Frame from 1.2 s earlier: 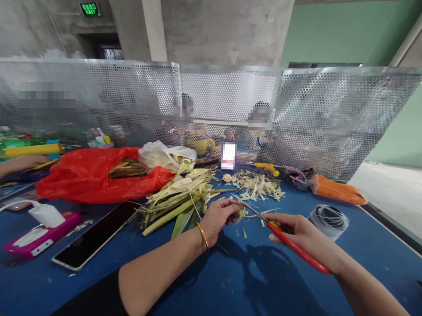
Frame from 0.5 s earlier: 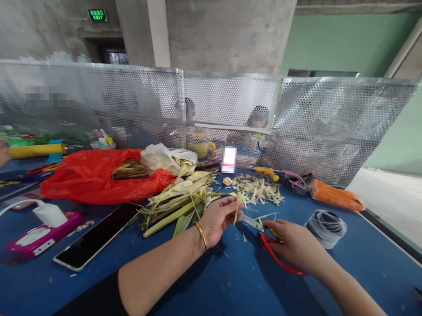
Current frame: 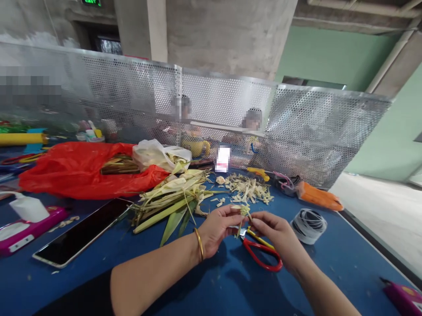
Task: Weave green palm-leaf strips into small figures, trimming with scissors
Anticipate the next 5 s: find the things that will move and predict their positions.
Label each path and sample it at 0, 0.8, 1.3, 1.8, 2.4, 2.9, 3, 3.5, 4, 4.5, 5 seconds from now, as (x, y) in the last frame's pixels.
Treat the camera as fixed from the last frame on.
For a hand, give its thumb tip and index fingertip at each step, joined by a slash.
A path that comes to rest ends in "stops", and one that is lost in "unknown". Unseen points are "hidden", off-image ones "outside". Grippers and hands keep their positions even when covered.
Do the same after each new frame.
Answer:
small woven leaf figure: (244, 213) (245, 219) (246, 218) (248, 222) (248, 222) (248, 217) (248, 219) (245, 222) (242, 218) (245, 225) (244, 222)
left hand: (248, 218)/(246, 213) (250, 222)/(245, 227) (250, 219)/(250, 226) (257, 231)/(251, 239) (257, 228)/(251, 239) (250, 218)/(248, 226) (250, 219)/(247, 227) (252, 226)/(247, 230) (244, 215)/(241, 220) (246, 221)/(248, 226) (248, 217)/(250, 227)
right hand: (252, 219)/(248, 220) (251, 223)/(251, 231) (253, 222)/(252, 227) (247, 224)/(248, 229) (250, 222)/(249, 231) (249, 220)/(251, 225) (247, 222)/(253, 231) (250, 224)/(255, 233) (243, 225)/(247, 237) (248, 228)/(256, 242) (248, 226)/(255, 239)

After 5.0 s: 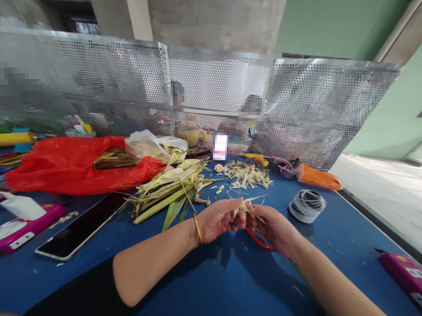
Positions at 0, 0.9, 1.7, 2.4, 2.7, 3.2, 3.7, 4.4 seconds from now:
pale leaf split into strips: hidden hidden hidden hidden hidden (172, 161) (245, 196) (280, 195)
left hand: (246, 201)/(248, 211) (239, 194)/(238, 203) (227, 194)/(228, 195) (228, 194)/(231, 195) (185, 166)/(188, 166) (164, 165)/(165, 167) (234, 197)/(233, 202) (244, 231)/(241, 238)
right hand: (247, 210)/(253, 222) (243, 210)/(250, 221) (248, 214)/(244, 211) (249, 221)/(245, 219) (256, 222)/(246, 218) (257, 225)/(244, 215) (247, 208)/(244, 201) (287, 185)/(289, 187)

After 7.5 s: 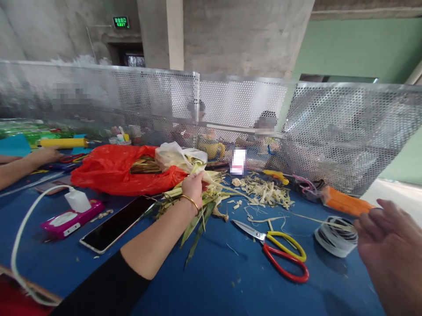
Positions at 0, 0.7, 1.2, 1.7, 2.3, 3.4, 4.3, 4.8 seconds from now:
pale leaf split into strips: (200, 170) (183, 167) (259, 237) (253, 236) (267, 255) (267, 245) (339, 206) (419, 213)
left hand: (206, 173)/(204, 177) (182, 162)/(182, 164) (270, 226)/(266, 235) (262, 223)/(259, 230) (272, 231)/(268, 238) (270, 224)/(267, 232) (222, 182)/(217, 187) (199, 172)/(197, 176)
right hand: (376, 201)/(378, 208) (387, 210)/(392, 200) (263, 238)/(262, 244) (306, 208)/(310, 210) (266, 231)/(269, 233) (273, 227)/(278, 232) (360, 204)/(382, 222) outside

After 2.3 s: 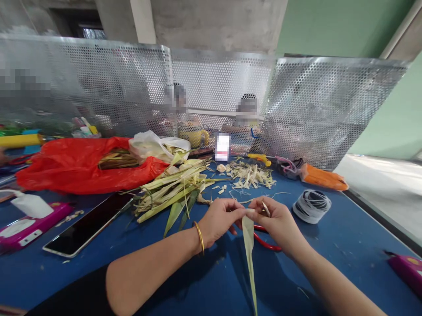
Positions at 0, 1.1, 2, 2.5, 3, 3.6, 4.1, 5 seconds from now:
pale leaf split into strips: (248, 232) (248, 223) (312, 178) (379, 177) (316, 200) (250, 223) (247, 229) (249, 234)
left hand: (252, 210)/(248, 216) (250, 203)/(248, 211) (203, 168)/(198, 173) (178, 160)/(176, 165) (184, 158)/(185, 158) (254, 215)/(261, 224) (257, 215)/(260, 230) (261, 223)/(260, 235)
right hand: (246, 211)/(250, 212) (253, 206)/(258, 210) (330, 174)/(347, 189) (383, 180)/(404, 197) unknown

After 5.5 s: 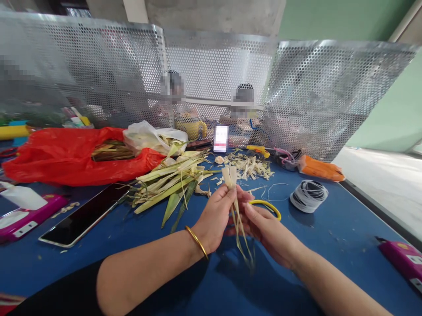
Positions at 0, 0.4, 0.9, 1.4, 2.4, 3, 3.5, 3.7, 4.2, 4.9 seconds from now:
red and yellow handled scissors: (260, 211) (260, 211) (260, 211) (260, 211) (249, 211) (251, 202) (252, 201) (255, 199) (257, 195) (260, 192)
pale leaf split into strips: (233, 191) (224, 185) (199, 216) (235, 190) (225, 180) (210, 173) (212, 171) (220, 176) (223, 179) (223, 180)
left hand: (241, 188)/(243, 194) (225, 178)/(227, 181) (245, 204)/(251, 204) (228, 186)/(230, 195) (223, 178)/(225, 186) (212, 169)/(216, 175) (211, 169)/(215, 176) (219, 176)/(223, 184) (220, 179)/(223, 187) (221, 179)/(223, 187)
right hand: (241, 204)/(229, 208) (246, 201)/(250, 217) (244, 208)/(245, 217) (285, 176)/(284, 185) (272, 220)/(254, 201) (247, 217)/(245, 195) (248, 215)/(243, 195) (248, 209)/(243, 194) (248, 196)/(244, 195) (249, 195)/(250, 200)

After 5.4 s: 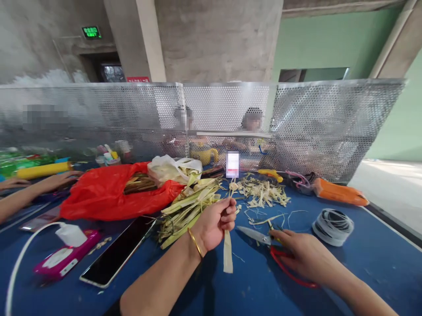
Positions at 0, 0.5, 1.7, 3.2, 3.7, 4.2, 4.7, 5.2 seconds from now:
pale leaf split into strips: (228, 237) (230, 220) (176, 229) (174, 233) (174, 231) (180, 238) (181, 233) (185, 236)
broad pale leaf: hidden hidden hidden (185, 200) (184, 199) (194, 205) (192, 202) (197, 201)
left hand: (233, 199)/(233, 204) (232, 206)/(233, 214) (172, 194)/(170, 196) (180, 190)/(171, 207) (176, 190)/(168, 206) (187, 194)/(179, 211) (181, 192)/(173, 207) (180, 195)/(175, 205)
right hand: (282, 251)/(268, 236) (233, 242)/(238, 264) (227, 203)/(227, 206) (202, 217)/(204, 217) (216, 212)/(217, 214) (210, 209)/(209, 217) (212, 210)/(215, 212) (221, 204)/(221, 203)

